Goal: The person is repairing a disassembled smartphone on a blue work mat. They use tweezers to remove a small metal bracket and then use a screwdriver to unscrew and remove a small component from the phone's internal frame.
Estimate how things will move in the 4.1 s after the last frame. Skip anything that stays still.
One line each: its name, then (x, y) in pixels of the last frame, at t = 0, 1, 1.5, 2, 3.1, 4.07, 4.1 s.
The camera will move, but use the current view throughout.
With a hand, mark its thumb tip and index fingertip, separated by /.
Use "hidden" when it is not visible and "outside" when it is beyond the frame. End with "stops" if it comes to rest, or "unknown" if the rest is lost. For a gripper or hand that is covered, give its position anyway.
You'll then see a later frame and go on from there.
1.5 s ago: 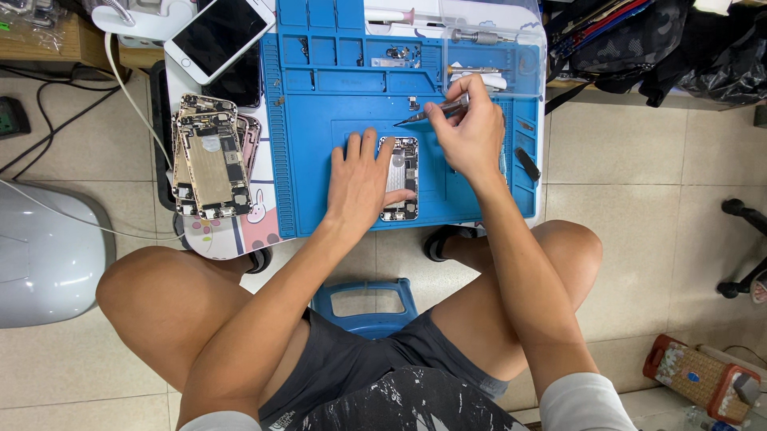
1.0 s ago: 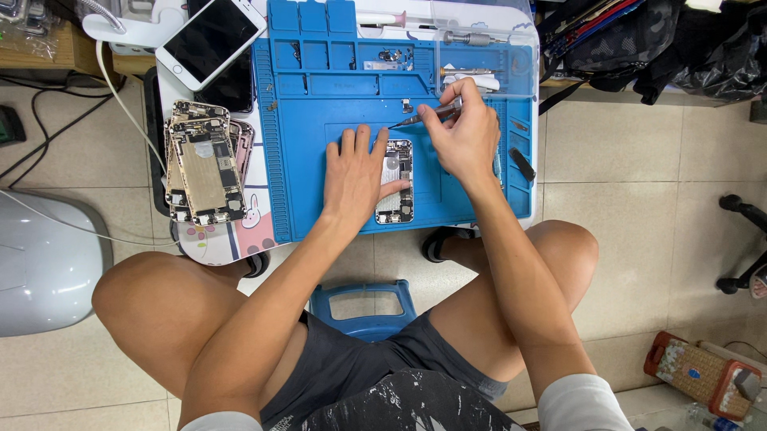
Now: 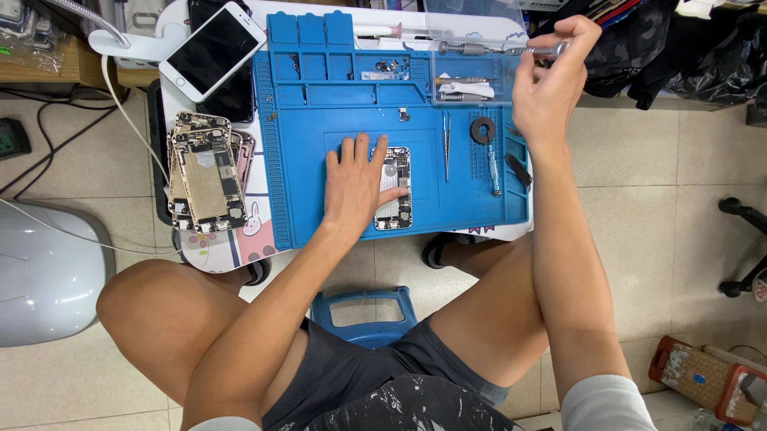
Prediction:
silver precision screwdriver: (537, 50) (460, 69) (476, 65) stops
metal tweezers: (446, 146) (446, 146) (446, 146) (447, 136) (445, 134) (426, 137) (425, 137)
left hand: (409, 191)/(381, 133) (409, 187)/(386, 133) (409, 190)/(380, 134) (397, 207)/(383, 157) (395, 207)/(382, 157) (397, 208)/(373, 153) (398, 208)/(373, 153)
right hand: (529, 52)/(558, 30) (476, 78)/(457, 60) (454, 89)/(451, 83) (445, 150)/(443, 148) (452, 140)/(446, 129) (409, 136)/(409, 128) (409, 137)/(409, 129)

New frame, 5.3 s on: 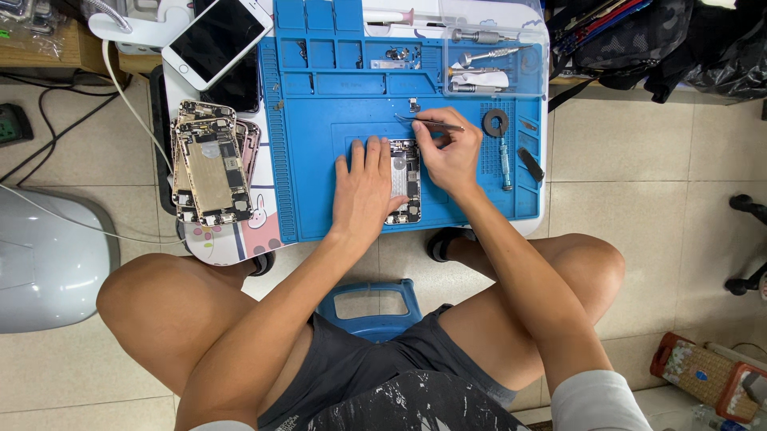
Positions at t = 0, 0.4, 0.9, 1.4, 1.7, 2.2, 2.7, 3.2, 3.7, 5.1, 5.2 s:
metal tweezers: (434, 123) (429, 119) (428, 120) (458, 119) (472, 138) (453, 122) (453, 138) (453, 138) (453, 138) hidden hidden
blue-handled precision screwdriver: (505, 163) (505, 163) (505, 163) hidden hidden hidden (506, 162) (505, 157) (515, 155) (414, 134) (414, 135)
left hand: (405, 201)/(384, 142) (405, 201)/(384, 142) (405, 201)/(384, 141) (406, 202)/(384, 142) (406, 202)/(386, 144) (401, 212)/(385, 154) (403, 223)/(388, 157) (404, 224)/(393, 159) (391, 235)/(396, 165) (396, 231)/(386, 156) (396, 231)/(386, 156)
right hand: (417, 122)/(416, 117) (414, 118)/(413, 112) (414, 119)/(413, 113) (446, 116)/(445, 107) (465, 131)/(458, 127) (434, 165)/(448, 137) (502, 153)/(511, 159) (505, 159)/(513, 170) (523, 163)/(530, 177) (407, 136)/(410, 131) (406, 136)/(409, 132)

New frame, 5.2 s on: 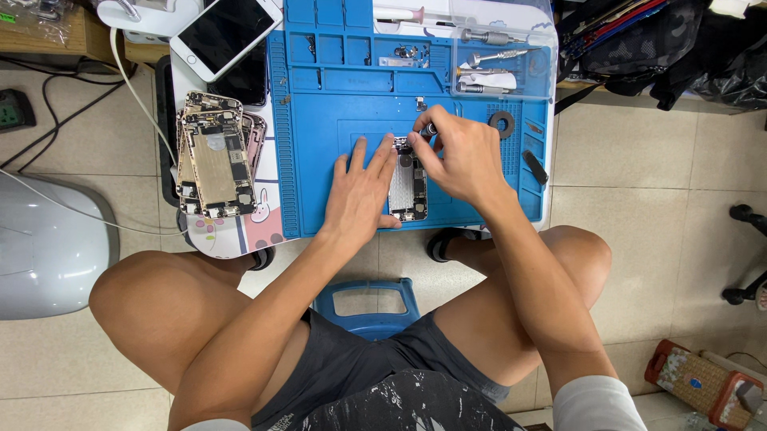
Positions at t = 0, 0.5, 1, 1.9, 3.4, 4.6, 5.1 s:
blue-handled precision screwdriver: (425, 133) (421, 134) (419, 134) (398, 137) stops
right hand: (415, 135)/(418, 130) (410, 137)/(413, 133) (406, 137)/(410, 132) (399, 135)/(393, 123) (397, 130)/(398, 123) (404, 135)/(404, 130) (404, 136)/(406, 135)

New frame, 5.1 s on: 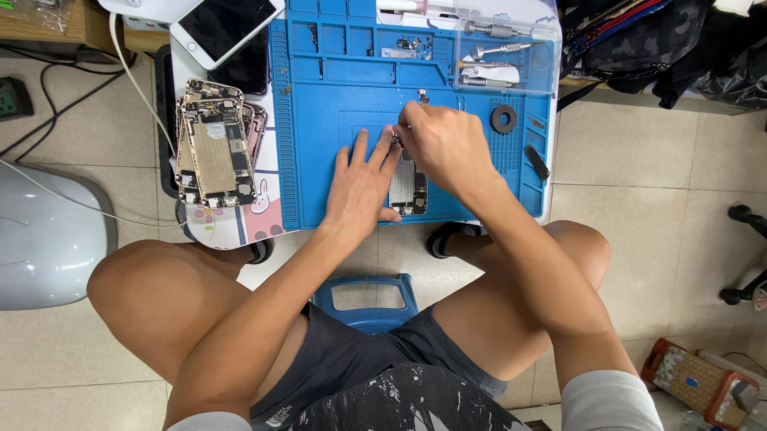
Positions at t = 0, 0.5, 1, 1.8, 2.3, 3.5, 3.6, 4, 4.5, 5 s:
blue-handled precision screwdriver: (400, 133) (400, 134) (400, 133) (410, 132) (410, 131) (410, 131) (409, 132) (410, 131) (410, 129) (416, 132)

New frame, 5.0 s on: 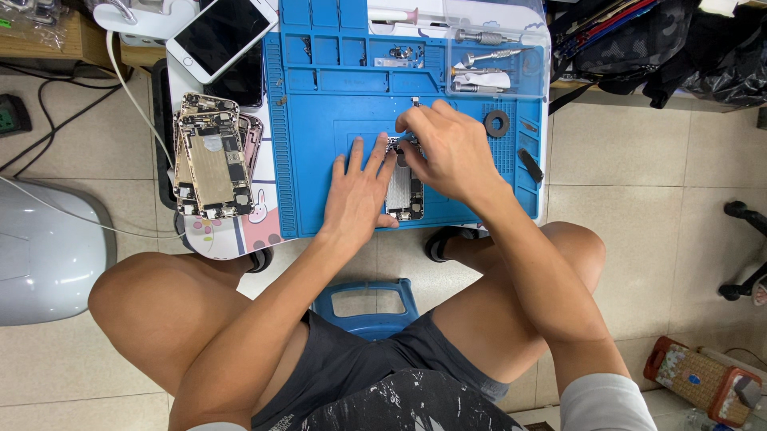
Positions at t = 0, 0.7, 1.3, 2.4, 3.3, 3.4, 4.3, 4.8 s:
blue-handled precision screwdriver: (409, 139) (417, 119) (409, 136) (407, 139) (424, 134) stops
left hand: (396, 228)/(392, 156) (406, 225)/(393, 152) (372, 136)/(376, 118) (377, 164)/(366, 135) (385, 172)/(370, 137) (386, 171)/(369, 136) (396, 192)/(390, 151) (395, 193)/(390, 148)
right hand: (406, 143)/(405, 132) (409, 111)/(409, 113) (409, 129)/(401, 129) (398, 133)/(400, 132) (407, 132)/(410, 126) (410, 130)/(412, 126) (415, 133)/(421, 136) (411, 134)/(420, 136)

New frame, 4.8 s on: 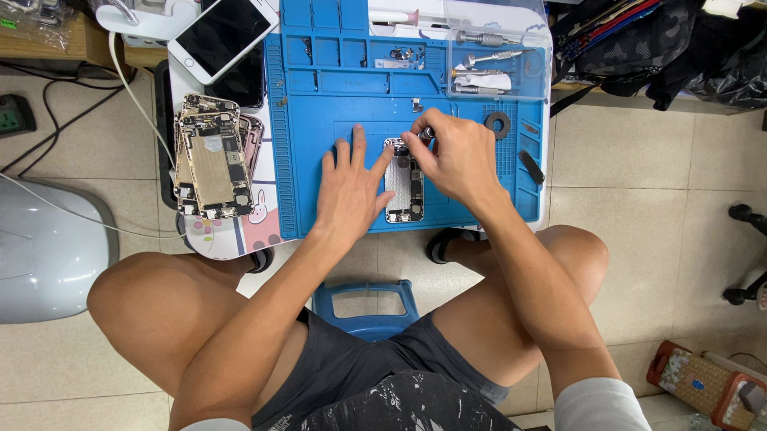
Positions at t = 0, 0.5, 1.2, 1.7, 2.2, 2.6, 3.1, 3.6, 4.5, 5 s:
blue-handled precision screwdriver: (424, 135) (423, 136) (422, 136) (424, 133) (415, 129) (412, 130) (414, 131) (408, 132) (409, 128) (422, 136)
right hand: (410, 134)/(419, 137) (409, 134)/(417, 137) (407, 135)/(417, 137) (414, 131)/(414, 122) (411, 128)/(407, 124) (409, 126)/(408, 125) (412, 130)/(408, 124) (406, 137)/(401, 126) (405, 131)/(409, 129) (414, 137)/(417, 128)

